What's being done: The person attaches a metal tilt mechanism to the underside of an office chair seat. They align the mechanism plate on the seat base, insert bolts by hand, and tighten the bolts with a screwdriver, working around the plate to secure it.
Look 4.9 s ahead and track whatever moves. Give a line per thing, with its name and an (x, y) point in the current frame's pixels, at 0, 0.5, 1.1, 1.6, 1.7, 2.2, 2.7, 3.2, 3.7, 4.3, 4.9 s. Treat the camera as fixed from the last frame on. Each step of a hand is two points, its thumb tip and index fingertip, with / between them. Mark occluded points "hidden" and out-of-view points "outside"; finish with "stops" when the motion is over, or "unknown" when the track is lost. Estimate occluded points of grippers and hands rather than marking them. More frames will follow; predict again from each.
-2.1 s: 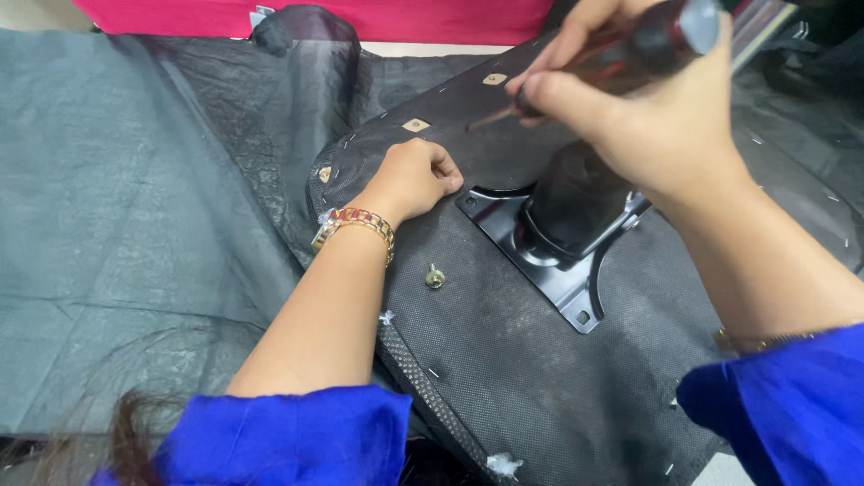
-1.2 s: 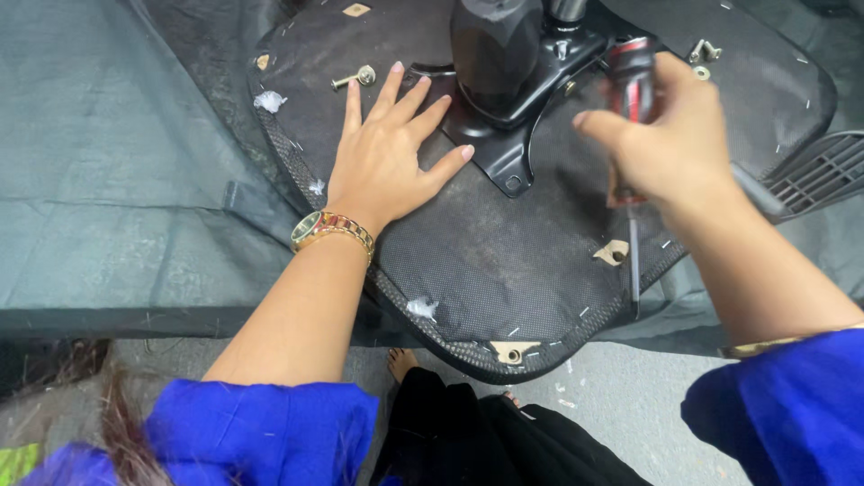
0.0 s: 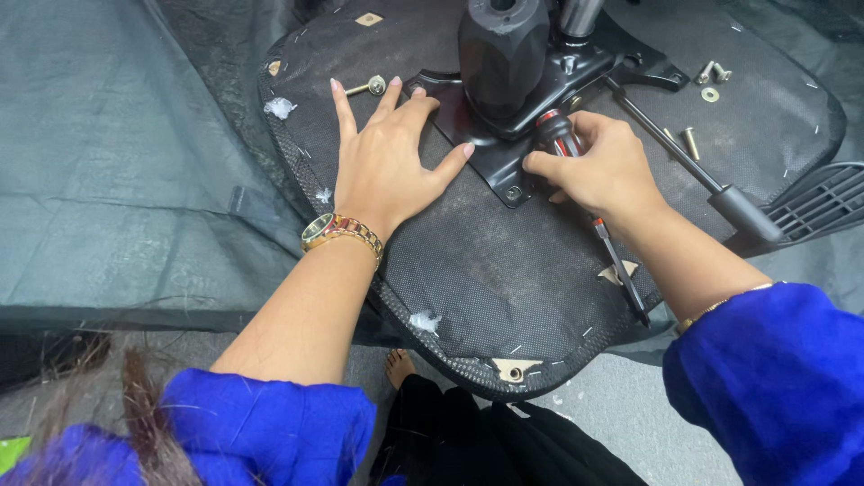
left hand: (468, 148)/(432, 107) (468, 148)/(434, 109) (473, 152)/(437, 111) (476, 151)/(438, 106) (476, 149)/(438, 103) (473, 149)/(436, 106) (483, 158)/(435, 107) (482, 162)/(439, 103) stops

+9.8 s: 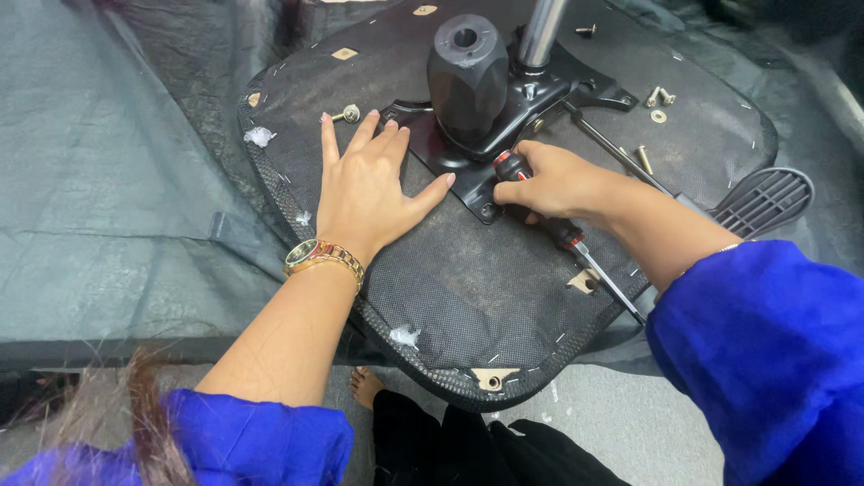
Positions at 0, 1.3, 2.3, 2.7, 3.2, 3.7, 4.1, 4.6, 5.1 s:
red and black screwdriver: (567, 236) (567, 236) (565, 241) (571, 228) (578, 210) stops
metal bolt: (666, 96) (666, 96) (666, 96) (666, 96) (666, 96) (666, 96) (647, 91) (642, 78) (636, 60)
flat metal washer: (659, 116) (659, 116) (659, 116) (659, 116) (659, 116) (659, 116) (651, 114) (643, 113) (636, 62)
left hand: (447, 182)/(400, 135) (449, 184)/(402, 137) (452, 173)/(432, 143) (550, 209)/(564, 186) (631, 128)/(656, 97) (630, 132)/(625, 107) (634, 111)/(620, 119) (636, 128)/(629, 127) (659, 59)/(633, 49)
right hand: (494, 199)/(507, 174) (496, 196)/(508, 177) (497, 204)/(513, 173) (556, 206)/(578, 142) (704, 119)/(689, 90) (700, 131)/(694, 96) (646, 114)/(656, 88) (640, 116)/(661, 115) (644, 35)/(648, 44)

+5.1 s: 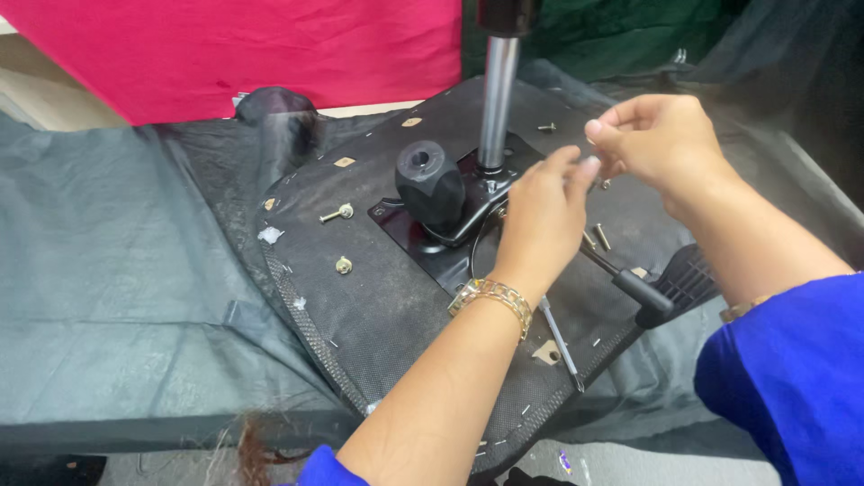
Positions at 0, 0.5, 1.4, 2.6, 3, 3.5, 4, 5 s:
metal bolt: (589, 151) (556, 166) (453, 201) (501, 225) (502, 271) (481, 269) (481, 273) (486, 250)
flat metal washer: (585, 155) (552, 163) (450, 194) (504, 224) (494, 245) (483, 266) (484, 271) (488, 246)
left hand: (596, 156)/(579, 146) (554, 163)/(553, 162) (449, 190)/(454, 193) (471, 223)/(492, 223) (438, 263)/(436, 247) (451, 266)/(420, 234) (448, 268)/(426, 228) (446, 266)/(429, 238)
right hand: (593, 131)/(600, 137) (557, 163)/(552, 170) (452, 200)/(460, 201) (505, 231)/(509, 231) (511, 261)/(507, 262) (485, 262)/(480, 262) (489, 266)/(482, 266) (492, 243)/(486, 241)

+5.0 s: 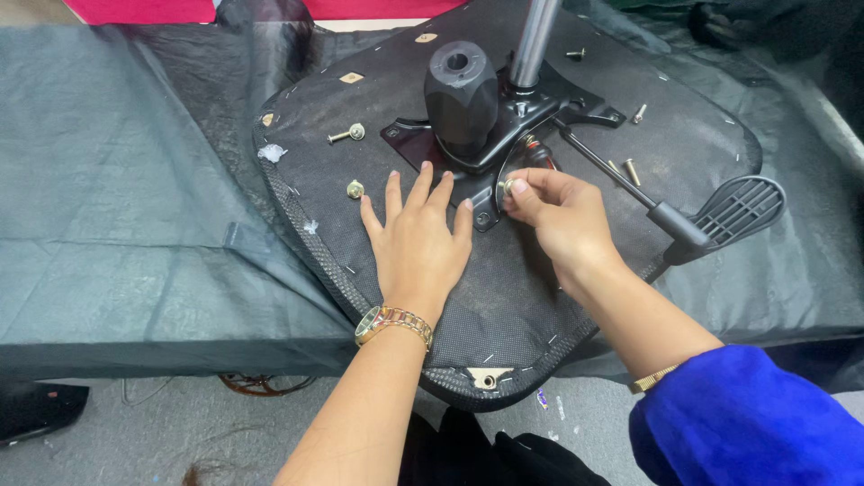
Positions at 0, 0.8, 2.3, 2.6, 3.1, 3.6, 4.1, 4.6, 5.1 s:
metal bolt: (508, 189) (499, 186) (500, 189) (499, 190) (504, 189) (496, 199) (492, 202) (498, 207) (490, 212)
flat metal washer: (509, 186) (502, 184) (502, 187) (500, 189) (506, 188) (498, 198) (494, 201) (499, 206) (491, 211)
right hand: (514, 182)/(506, 181) (508, 188)/(502, 179) (507, 189)/(502, 179) (506, 191)/(500, 182) (517, 187)/(505, 184) (505, 194)/(494, 195) (500, 198)/(490, 198) (509, 206)/(498, 202) (498, 202)/(492, 208)

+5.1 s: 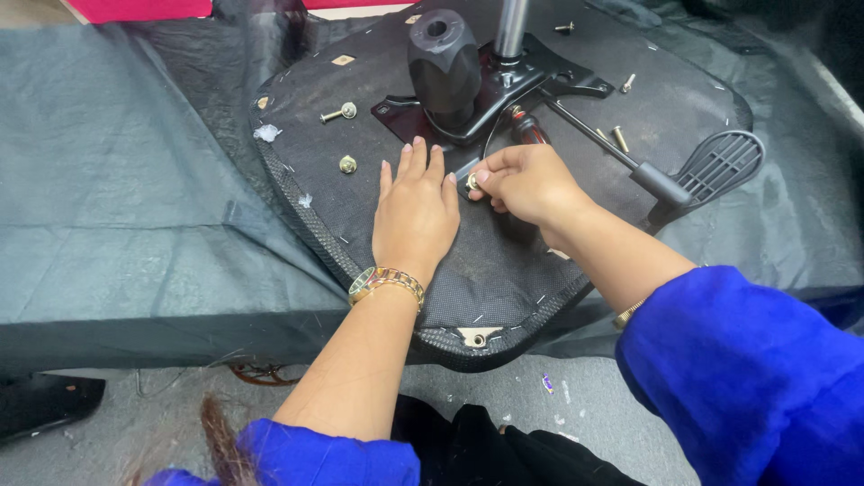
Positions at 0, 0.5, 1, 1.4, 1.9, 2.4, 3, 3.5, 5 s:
metal bolt: (473, 182) (470, 178) (479, 172) (479, 177) (482, 174) (482, 175) (482, 175) (483, 177) (388, 122)
flat metal washer: (473, 181) (470, 177) (480, 171) (480, 175) (484, 173) (483, 174) (484, 174) (484, 175) (388, 119)
left hand: (451, 177)/(435, 149) (452, 179)/(434, 147) (453, 178)/(435, 149) (453, 180)/(439, 149) (450, 179)/(438, 150) (454, 177)/(436, 151) (453, 180)/(436, 155) (454, 183)/(437, 158) (384, 108)/(386, 114)
right hand: (479, 171)/(474, 179) (474, 170)/(471, 177) (489, 170)/(482, 168) (491, 177)/(482, 174) (489, 171)/(479, 168) (491, 174)/(481, 172) (491, 174)/(481, 175) (491, 175)/(484, 175) (392, 115)/(387, 107)

